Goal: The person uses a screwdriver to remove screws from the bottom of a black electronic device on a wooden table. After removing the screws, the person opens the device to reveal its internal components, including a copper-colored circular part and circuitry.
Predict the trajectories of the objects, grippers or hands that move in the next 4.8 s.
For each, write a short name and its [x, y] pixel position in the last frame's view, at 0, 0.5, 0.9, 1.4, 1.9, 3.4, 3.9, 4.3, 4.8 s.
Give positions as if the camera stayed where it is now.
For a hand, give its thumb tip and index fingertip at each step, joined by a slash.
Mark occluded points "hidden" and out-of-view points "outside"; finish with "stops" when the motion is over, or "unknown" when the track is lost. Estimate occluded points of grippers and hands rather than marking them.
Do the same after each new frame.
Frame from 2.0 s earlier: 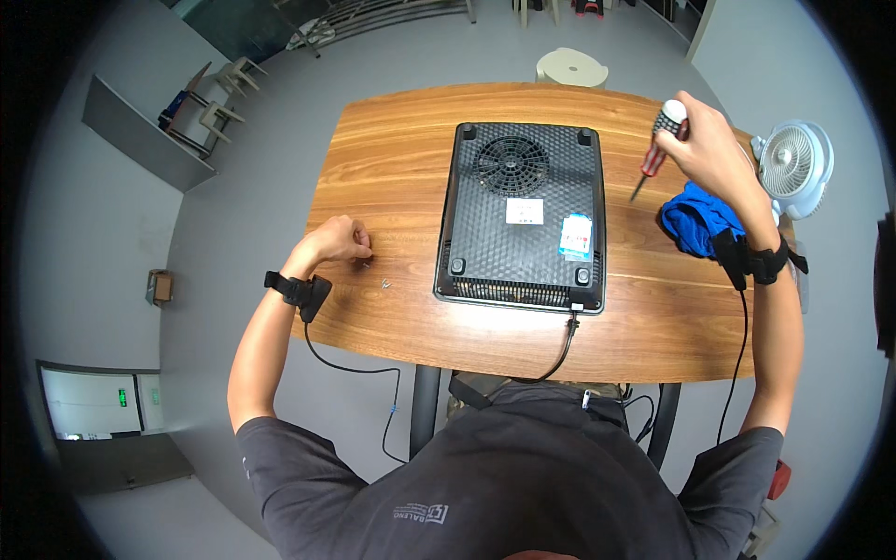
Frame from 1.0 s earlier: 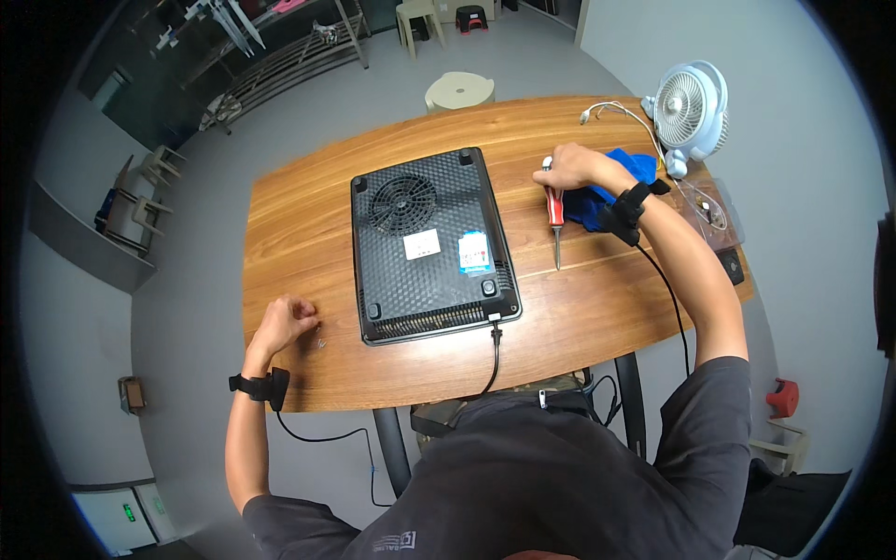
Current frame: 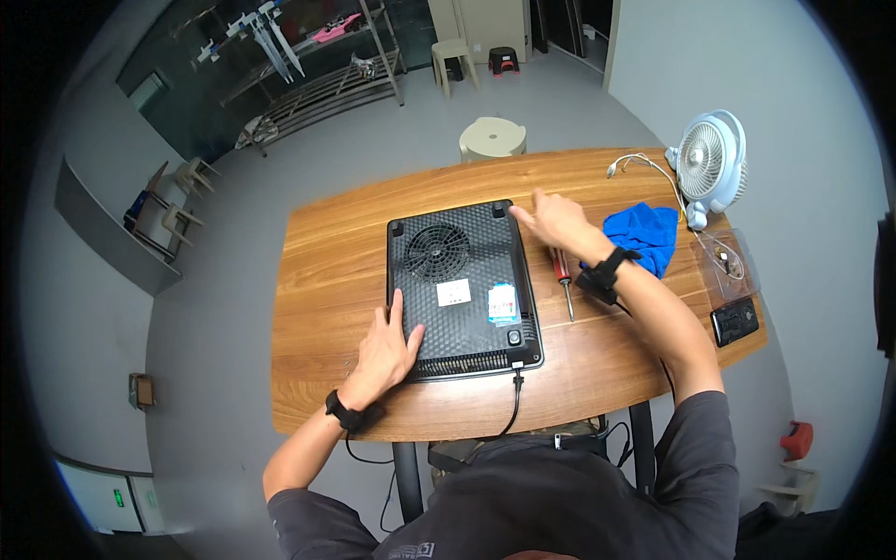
black induction cooker housing with copper coil: [461, 290] [461, 291] [462, 291] [462, 287] [465, 285] [362, 266] [344, 276] [338, 285] [380, 270]
left hand: [419, 329]/[394, 292] [418, 345]/[402, 305] [414, 346]/[403, 303] [411, 346]/[404, 305] [454, 305]/[429, 258] [354, 242]/[338, 202] [302, 251]/[299, 207] [278, 258]/[282, 214] [304, 256]/[306, 216]
right hand: [510, 211]/[540, 204] [485, 213]/[510, 202] [487, 209]/[510, 202] [485, 200]/[506, 191] [485, 193]/[512, 177] [397, 190]/[413, 174] [394, 282]/[418, 279] [395, 277]/[427, 290] [439, 273]/[463, 275]

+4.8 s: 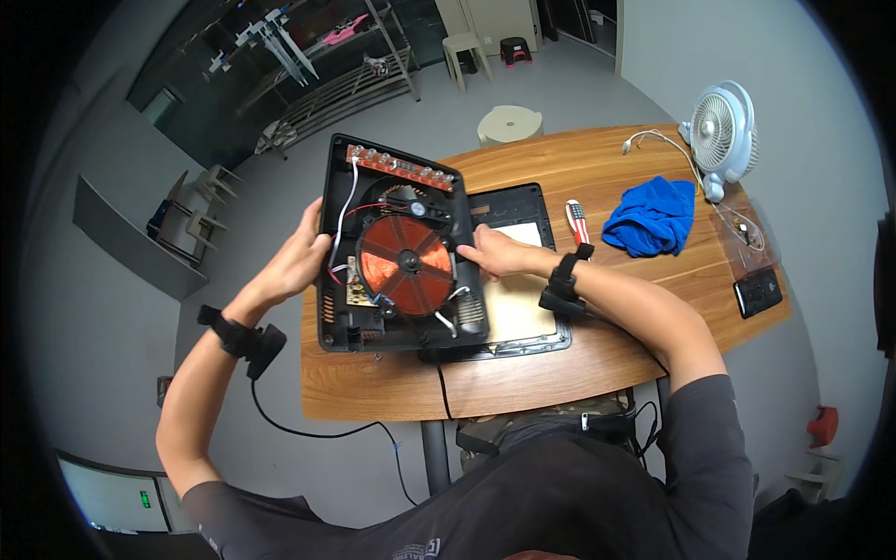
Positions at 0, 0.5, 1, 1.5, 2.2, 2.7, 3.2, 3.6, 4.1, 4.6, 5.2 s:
black induction cooker housing with copper coil: [400, 249] [477, 259] [485, 267] [485, 269] [483, 269] [485, 272] stops
blue cloth: [651, 218] [651, 218] [651, 218] [651, 218] [651, 218] [651, 218] [651, 218] [646, 208] [583, 154] [540, 194] [536, 194]
left hand: [325, 236]/[326, 200] [406, 267]/[398, 246] [414, 283]/[410, 262] [416, 287]/[410, 264] [412, 281]/[407, 262] [414, 284]/[409, 264] [416, 284]/[410, 264] stops
right hand: [459, 250]/[483, 253] [537, 247]/[550, 223] [545, 264]/[558, 239] [544, 267]/[557, 248] [540, 262]/[554, 246] [542, 266]/[556, 250] [548, 269]/[566, 254] [630, 254]/[624, 216] [591, 177]/[592, 153] [545, 220]/[544, 196] [539, 220]/[535, 196]

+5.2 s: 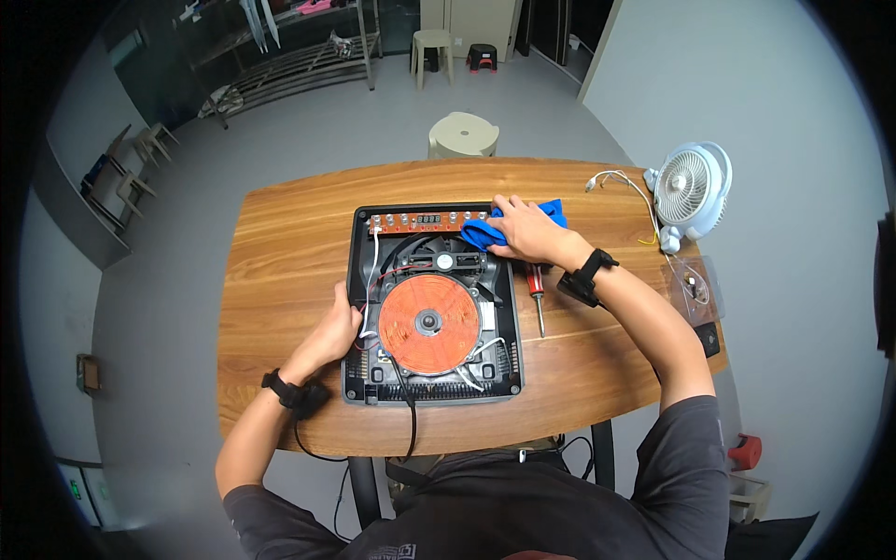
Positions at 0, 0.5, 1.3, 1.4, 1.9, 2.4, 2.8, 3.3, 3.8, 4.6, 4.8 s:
red and white screwdriver: [536, 286] [536, 286] [536, 286] [536, 286] [535, 283] [523, 252] [496, 288] [496, 302] stops
blue cloth: [501, 230] [495, 247] [583, 249] [583, 246] [604, 241] stops
black power cord: [413, 413] [413, 413] [413, 413] [413, 413] [413, 413] [413, 413] [413, 413] [409, 415] [372, 433] [358, 415] [372, 427]
left hand: [356, 309]/[346, 285] [360, 302]/[351, 281] [361, 297]/[350, 279] [362, 297]/[350, 280] [363, 294]/[349, 278] [358, 295]/[352, 273] [363, 303]/[345, 290] [399, 382]/[382, 367] [361, 387]/[344, 366] [360, 404]/[344, 404] [373, 411]/[356, 418]
right hand: [492, 251]/[491, 224] [488, 263]/[486, 229] [568, 244]/[576, 217] [569, 246]/[579, 222] [516, 254]/[536, 232] [517, 188]/[538, 165] [480, 222]/[505, 196] [468, 241]/[491, 214] stops

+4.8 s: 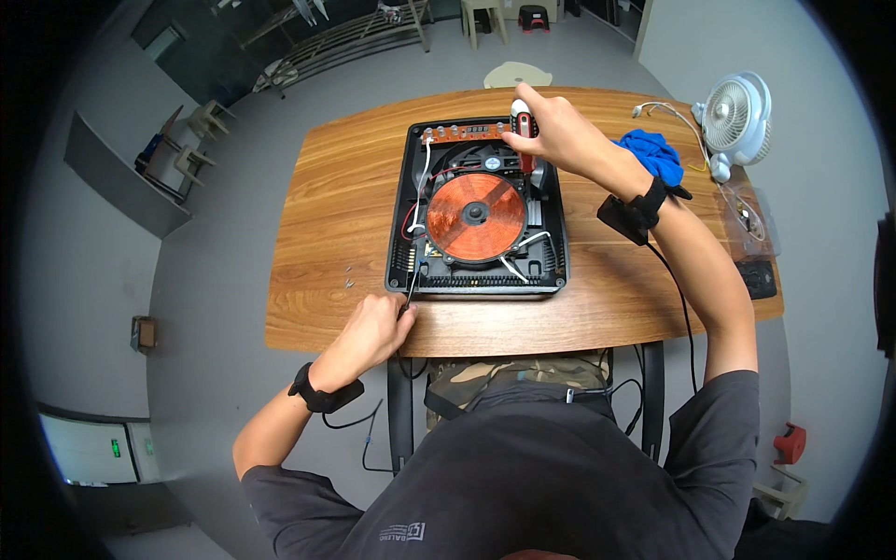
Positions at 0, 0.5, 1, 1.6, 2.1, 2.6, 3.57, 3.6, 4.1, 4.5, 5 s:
red and white screwdriver: [526, 151] [528, 141] [520, 137] [524, 136] [522, 136] [521, 138] [515, 123] stops
left hand: [413, 306]/[396, 316] [415, 285]/[382, 294] [484, 177]/[478, 164] [517, 167]/[511, 161] [519, 168]/[512, 157] [525, 169]/[516, 151] [524, 165]/[513, 152] [525, 165]/[514, 151] [524, 166]/[517, 151] [527, 170]/[525, 155] [531, 171]/[523, 155]

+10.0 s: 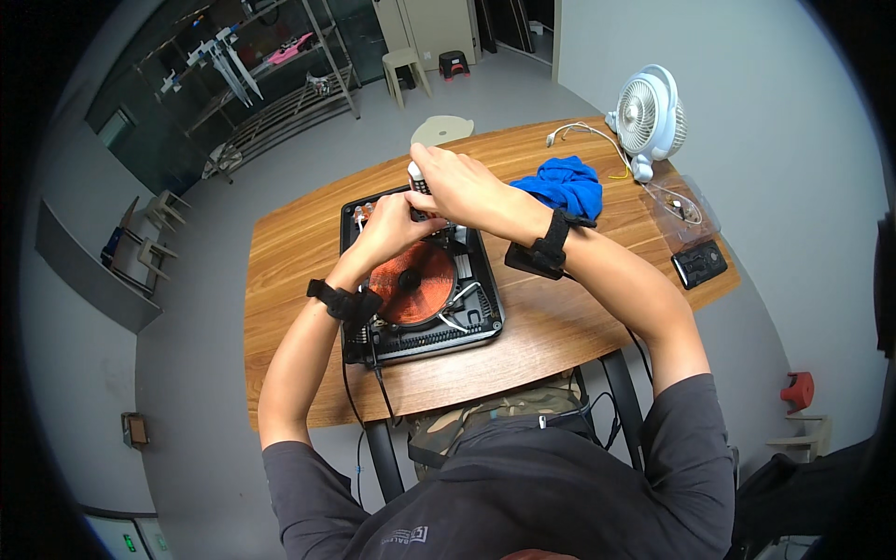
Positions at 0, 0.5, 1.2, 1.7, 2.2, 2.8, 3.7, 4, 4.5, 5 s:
red and white screwdriver: [419, 192] [418, 192] [424, 192] [428, 187] [420, 187] [353, 240] [373, 233] [360, 242] [366, 239] [370, 235]
small metal screw: hidden hidden hidden hidden [417, 250] [307, 345] [319, 303] stops
left hand: [439, 225]/[437, 215] [440, 226]/[436, 217] [443, 228]/[432, 216] [432, 243]/[428, 230] [411, 256]/[409, 250] [307, 345]/[305, 341] [313, 324]/[308, 320] [317, 350]/[316, 349] [318, 355]/[314, 355] [323, 365]/[316, 359]
right hand: [410, 196]/[425, 167] [408, 196]/[424, 167] [416, 197]/[426, 166] [411, 186]/[427, 159] [397, 181]/[416, 158] [332, 236]/[349, 210] [350, 231]/[370, 201] [338, 239]/[355, 210] [341, 234]/[358, 204] [349, 230]/[366, 206]

